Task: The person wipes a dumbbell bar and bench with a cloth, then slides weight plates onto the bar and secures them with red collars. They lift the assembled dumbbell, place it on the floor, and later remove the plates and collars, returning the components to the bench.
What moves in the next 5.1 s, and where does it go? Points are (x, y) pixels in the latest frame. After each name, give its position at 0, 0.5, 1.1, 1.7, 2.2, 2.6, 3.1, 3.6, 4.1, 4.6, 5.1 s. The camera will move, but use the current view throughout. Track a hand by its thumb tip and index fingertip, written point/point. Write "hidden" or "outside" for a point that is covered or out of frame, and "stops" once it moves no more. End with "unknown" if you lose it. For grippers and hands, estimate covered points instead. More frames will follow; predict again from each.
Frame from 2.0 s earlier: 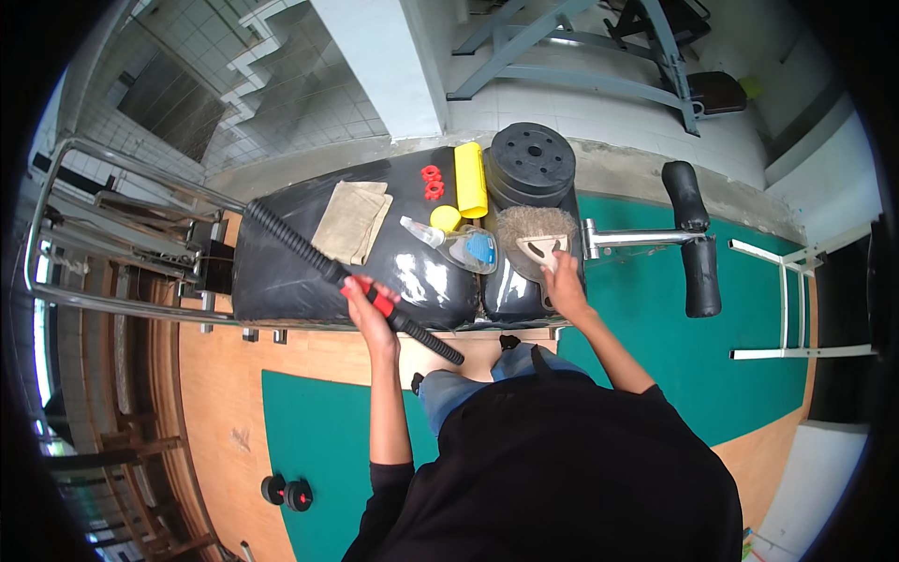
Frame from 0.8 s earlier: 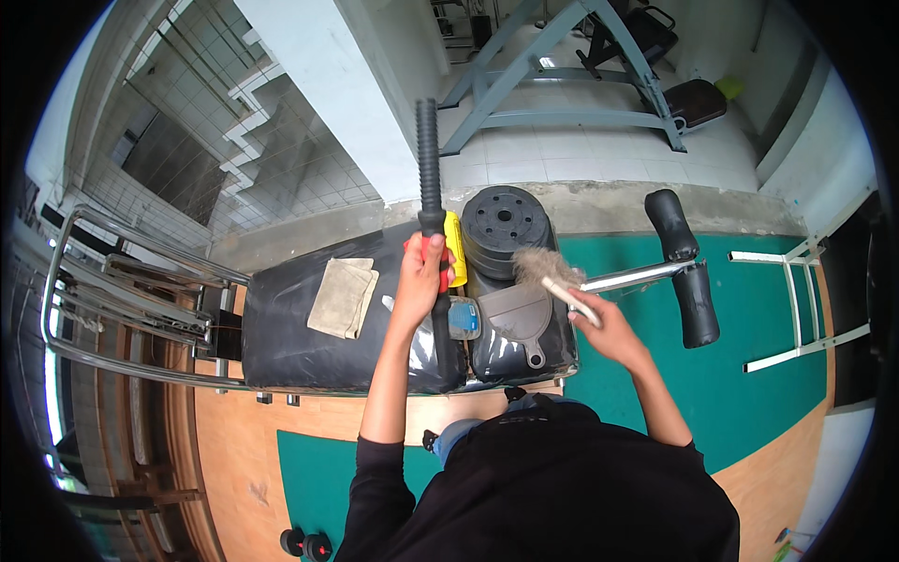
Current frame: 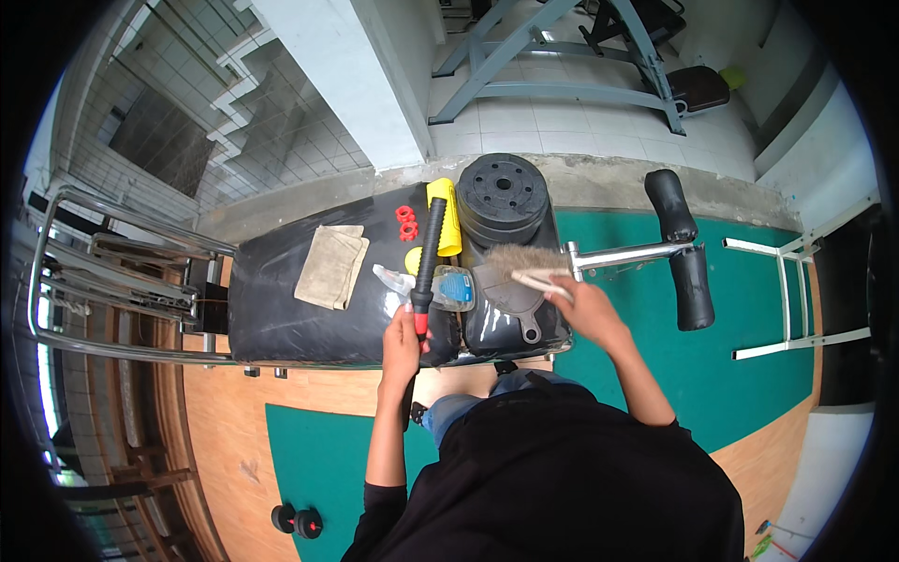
black dumbbell bar with red grip: (419, 332) (407, 373) (390, 405) (356, 418) (335, 442) (338, 434) (280, 439) (363, 451) (374, 442) (369, 447) (334, 443)
clear spray bottle: (438, 288) (438, 288) (417, 287) (356, 410) (330, 451) (349, 461) (407, 457) (428, 331) (437, 292) (422, 288) (416, 291)
left hand: (407, 305)/(425, 318) (388, 350)/(410, 363) (365, 390)/(390, 388) (342, 402)/(362, 408) (323, 431)/(342, 433) (322, 425)/(337, 418) (254, 441)/(264, 426) (347, 435)/(357, 438) (359, 425)/(368, 429) (355, 431)/(363, 434) (321, 427)/(331, 431)
right hand: (551, 294)/(554, 279) (519, 322)/(528, 293) (410, 289)/(407, 258) (360, 360)/(371, 353) (330, 387)/(345, 383) (342, 397)/(357, 393) (398, 424)/(411, 410) (429, 305)/(422, 278) (426, 269)/(419, 243) (417, 280)/(415, 245) (426, 294)/(444, 249)

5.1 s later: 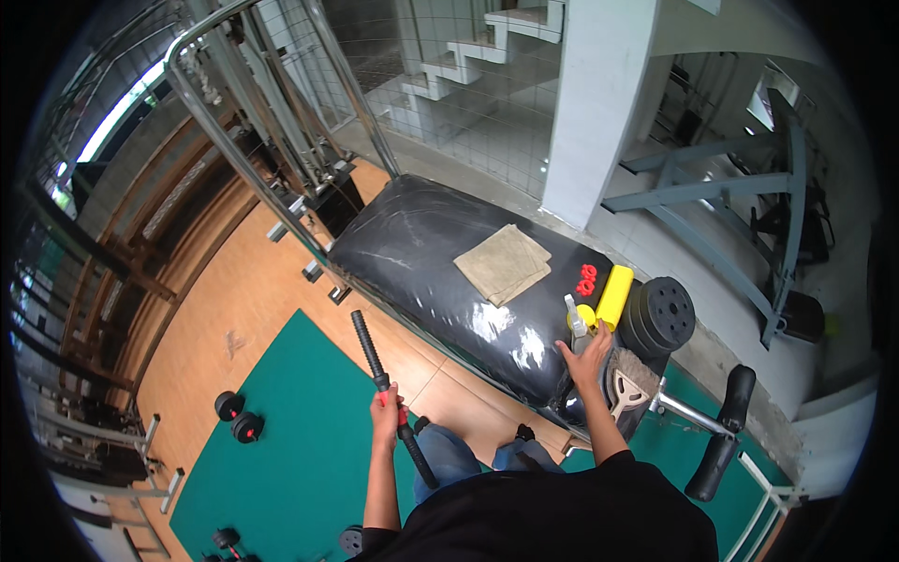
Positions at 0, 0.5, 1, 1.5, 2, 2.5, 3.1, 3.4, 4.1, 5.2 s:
black dumbbell bar with red grip: (392, 405) (363, 332) (343, 301) (424, 227) (432, 228) (427, 229) (415, 215) (441, 249) (451, 230) (449, 236)
beige cloth: (503, 264) (503, 264) (509, 259) (553, 207) (484, 196) (474, 206) (508, 230) (461, 217) (500, 209) (425, 234)
left hand: (393, 383)/(394, 393) (371, 311)/(367, 319) (355, 290)/(350, 292) (437, 235)/(430, 230) (440, 235)/(453, 217) (425, 237)/(440, 215) (427, 219)/(430, 206) (447, 254)/(456, 233) (461, 213)/(472, 222) (444, 139)/(463, 147)
right hand: (561, 343)/(602, 321) (497, 407)/(516, 395) (481, 284)/(494, 267) (570, 192)/(576, 195) (459, 210)/(474, 206) (466, 189)/(484, 207) (557, 223)/(536, 207) (512, 205)/(492, 203) (512, 206)/(512, 200) (458, 222)/(445, 224)

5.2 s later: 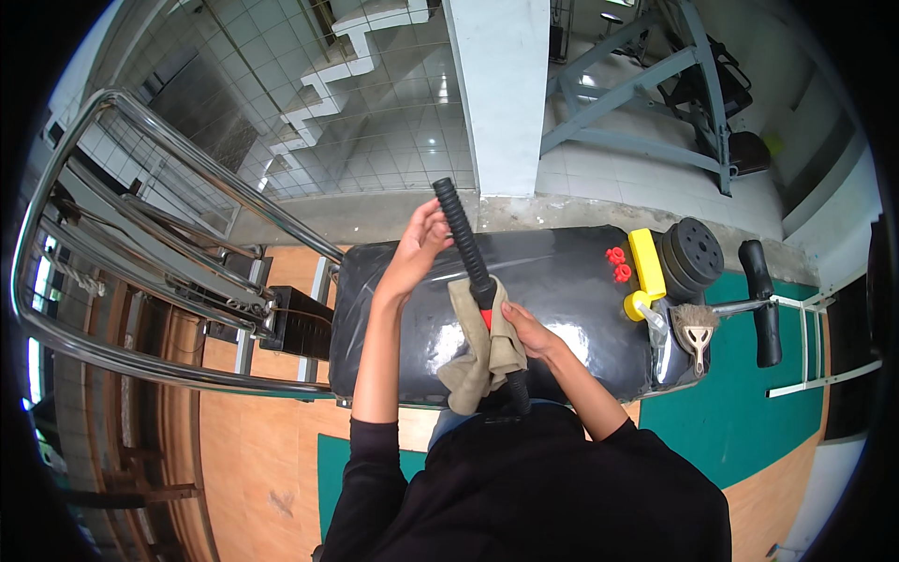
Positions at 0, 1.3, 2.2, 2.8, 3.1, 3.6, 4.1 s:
black dumbbell bar with red grip: (493, 323) (464, 317) (450, 312) (397, 313) (448, 290) (447, 304) (342, 344)
beige cloth: (482, 347) (523, 351) (505, 324) (560, 294) (515, 294) (528, 317) (560, 257)
left hand: (443, 219)/(452, 209) (329, 224)/(356, 250) (309, 249)/(335, 272) (245, 275)/(267, 301) (303, 296)/(332, 318) (308, 324)/(331, 349) (360, 318)/(351, 349)
right hand: (496, 303)/(474, 309) (521, 321)/(504, 324) (505, 348)/(501, 306) (607, 273)/(565, 269) (557, 270)/(535, 256) (554, 279)/(530, 277) (521, 255)/(528, 233)

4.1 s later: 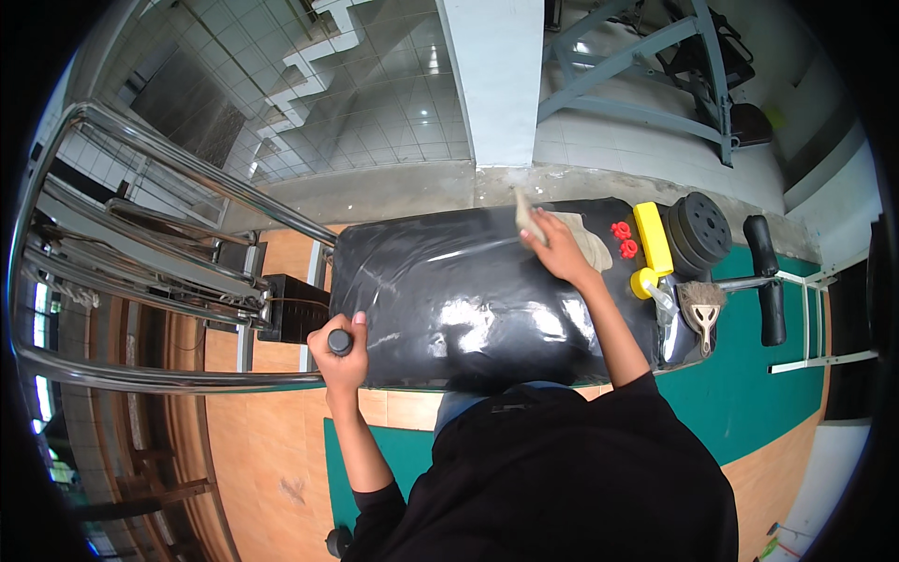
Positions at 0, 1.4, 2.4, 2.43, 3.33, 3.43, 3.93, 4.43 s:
black dumbbell bar with red grip: (340, 341) (372, 432) (312, 421) (306, 415) (483, 383) (507, 408) (527, 422) (492, 332)
beige cloth: (565, 235) (490, 239) (416, 252) (410, 253) (410, 286) (411, 281) (393, 302) (376, 311)
left hand: (357, 313)/(349, 345) (350, 413)/(355, 431) (309, 390)/(311, 409) (303, 384)/(306, 403) (388, 269)/(415, 268) (425, 289)/(418, 272) (376, 324)/(388, 316) (408, 348)/(413, 326)
right hand: (524, 235)/(530, 210) (456, 254)/(458, 236) (395, 277)/(396, 251) (393, 283)/(395, 256) (469, 417)/(483, 423) (490, 439)/(502, 444) (505, 450)/(512, 459) (521, 363)/(529, 355)

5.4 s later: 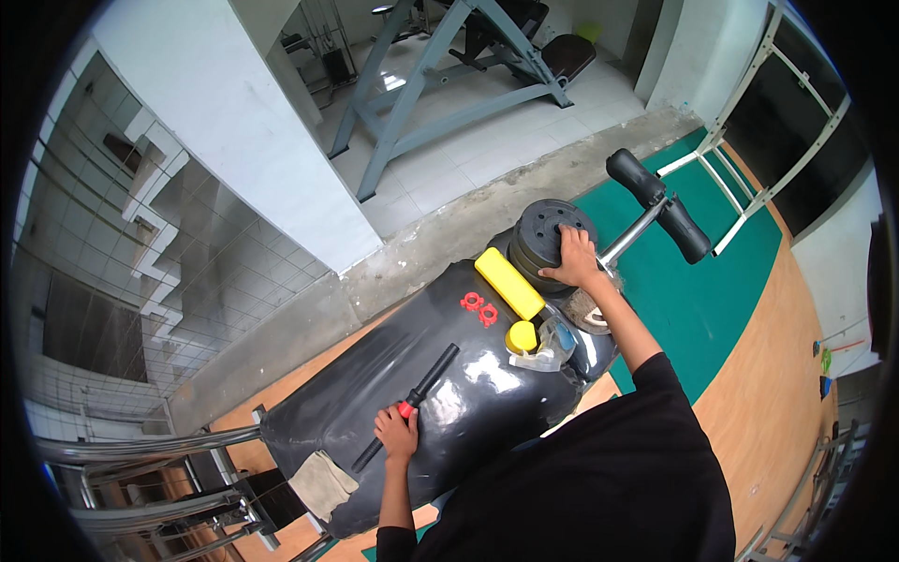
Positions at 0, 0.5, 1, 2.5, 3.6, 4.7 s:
black dumbbell bar with red grip: (402, 410) (401, 417) (401, 419) (386, 431) (371, 439) (378, 437)
black weight plate: (556, 229) (553, 238) (535, 274) (403, 441) (401, 431) (401, 432)
left hand: (415, 411)/(397, 406) (415, 414)/(397, 409) (411, 415)/(400, 414) (394, 434)/(387, 424) (381, 424)/(364, 419) (380, 428)/(364, 424)
right hand: (545, 274)/(562, 225) (554, 282)/(555, 230) (558, 249)/(545, 261) (457, 445)/(447, 424) (524, 296)/(529, 269) (566, 269)/(565, 233)

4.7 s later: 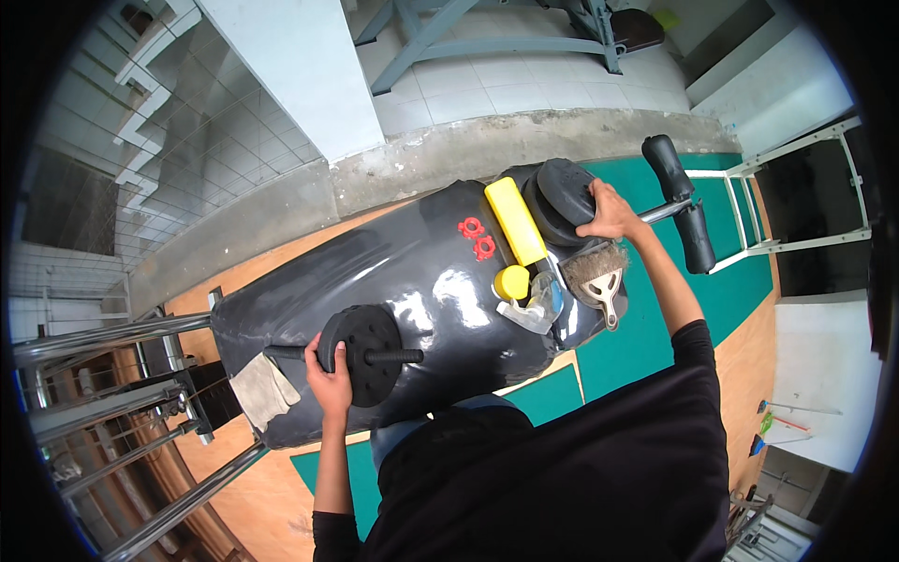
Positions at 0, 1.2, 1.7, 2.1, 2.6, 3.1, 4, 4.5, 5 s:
black dumbbell bar with red grip: (334, 354) (323, 363) stops
black weight plate: (361, 355) (364, 365) (363, 373) (363, 371) (360, 378) stops
black weight plate: (567, 194) (395, 299) (439, 301) (438, 312) (438, 312) (438, 312) hidden hidden hidden
black weight plate: (551, 218) (551, 218) (551, 218) (551, 218) (566, 197) (584, 182) (441, 298) (432, 308) (432, 308)
left hand: (339, 344)/(322, 336) (353, 376)/(328, 360) (356, 390)/(329, 372) (350, 386)/(324, 369) (344, 397)/(317, 382) (345, 398)/(319, 383) (354, 386)/(327, 371) (351, 390)/(324, 376) (347, 394)/(318, 380)
right hand: (581, 230)/(592, 194) (404, 349)/(415, 305) (440, 359)/(434, 321) (468, 304)/(472, 285) (562, 252)/(568, 197) (583, 198)/(600, 176) (458, 357)/(443, 320) (511, 234)/(511, 220) (558, 247)/(564, 198)

